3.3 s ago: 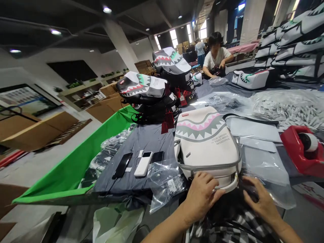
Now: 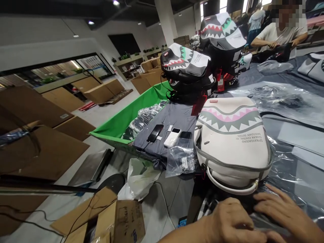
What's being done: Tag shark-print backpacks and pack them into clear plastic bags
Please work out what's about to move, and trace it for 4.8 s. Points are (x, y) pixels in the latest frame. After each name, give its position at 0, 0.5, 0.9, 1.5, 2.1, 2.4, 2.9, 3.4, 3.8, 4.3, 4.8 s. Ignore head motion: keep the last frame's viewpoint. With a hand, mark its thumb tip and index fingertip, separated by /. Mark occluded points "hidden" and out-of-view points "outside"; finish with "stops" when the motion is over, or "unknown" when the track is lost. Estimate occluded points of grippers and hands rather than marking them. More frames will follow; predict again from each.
cream backpack with pink shark-mouth print: (234, 140) (234, 140) (234, 140) (234, 140) (234, 140) (234, 140) (234, 143) (236, 144) (236, 144) (243, 132) (242, 134)
translucent white wrapping sheet: (263, 224) (224, 197) (219, 189) (240, 201) (250, 193) (239, 194) (238, 193) (235, 193) (234, 193) (252, 168) (252, 171)
left hand: (260, 242)/(262, 241) (212, 175)/(211, 178) (202, 166)/(199, 165) (228, 193)/(233, 194) (236, 193)/(233, 192) (227, 191)/(229, 191) (227, 192)/(227, 190) (219, 188)/(221, 186) (222, 190)/(219, 187) (235, 177)/(221, 159) (232, 166)/(227, 164)

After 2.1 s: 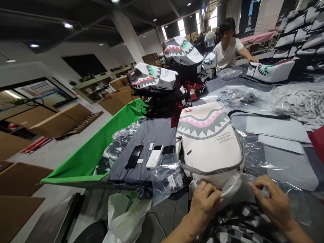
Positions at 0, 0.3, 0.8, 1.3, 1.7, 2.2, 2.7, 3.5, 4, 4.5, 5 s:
cream backpack with pink shark-mouth print: (210, 142) (211, 143) (211, 145) (213, 147) (213, 146) (214, 135) (214, 137) (215, 142) stops
translucent white wrapping sheet: (233, 190) (224, 196) (225, 195) (222, 195) (221, 196) (224, 168) (226, 170) (226, 179) (227, 186) (226, 184) (233, 184)
left hand: (223, 195)/(221, 194) (215, 197)/(217, 195) (216, 197)/(215, 195) (208, 196)/(209, 194) (211, 197)/(208, 194) (214, 181)/(199, 168) (211, 170)/(207, 170) (208, 184)/(209, 186) (221, 202)/(214, 187) (216, 185)/(212, 183) (223, 191)/(218, 188)
right hand: (246, 182)/(249, 183) (237, 190)/(230, 188) (238, 192)/(235, 194) (237, 188)/(240, 195) (235, 189)/(238, 194) (238, 162)/(242, 162) (246, 160)/(246, 167) (242, 176)/(240, 179) (244, 180)/(239, 181) (238, 169)/(241, 174) (249, 171)/(248, 179)

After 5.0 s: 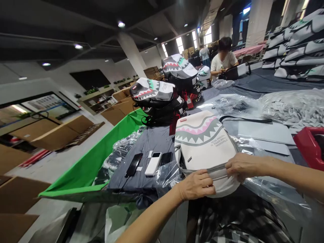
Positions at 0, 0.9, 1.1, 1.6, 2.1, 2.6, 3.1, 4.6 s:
translucent white wrapping sheet: (224, 185) (227, 197) (234, 191) (234, 188) (237, 189) (218, 191) (228, 190) (243, 176)
left hand: (215, 192)/(210, 189) (217, 208)/(216, 206) (230, 192)/(226, 194) (236, 200)/(231, 209) (236, 202)/(229, 199) (205, 196)/(207, 191) (239, 168)/(242, 192) (242, 184)/(241, 191)
right hand: (238, 173)/(237, 179) (250, 190)/(248, 192) (243, 182)/(245, 183) (245, 175)/(242, 181) (240, 183)/(241, 181) (231, 188)/(227, 188) (241, 184)/(232, 178) (239, 160)/(242, 169)

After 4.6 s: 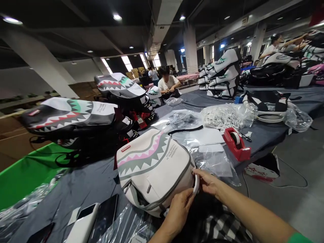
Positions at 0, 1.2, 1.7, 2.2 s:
piece of clear tape: hidden (238, 160) (196, 198) (193, 195)
left hand: (195, 194)/(197, 201) (197, 199)/(194, 203) (199, 199)/(193, 206) (196, 195)/(198, 198)
right hand: (192, 170)/(195, 178) (230, 163)/(235, 172) (195, 198)/(196, 204) (189, 197)/(188, 196)

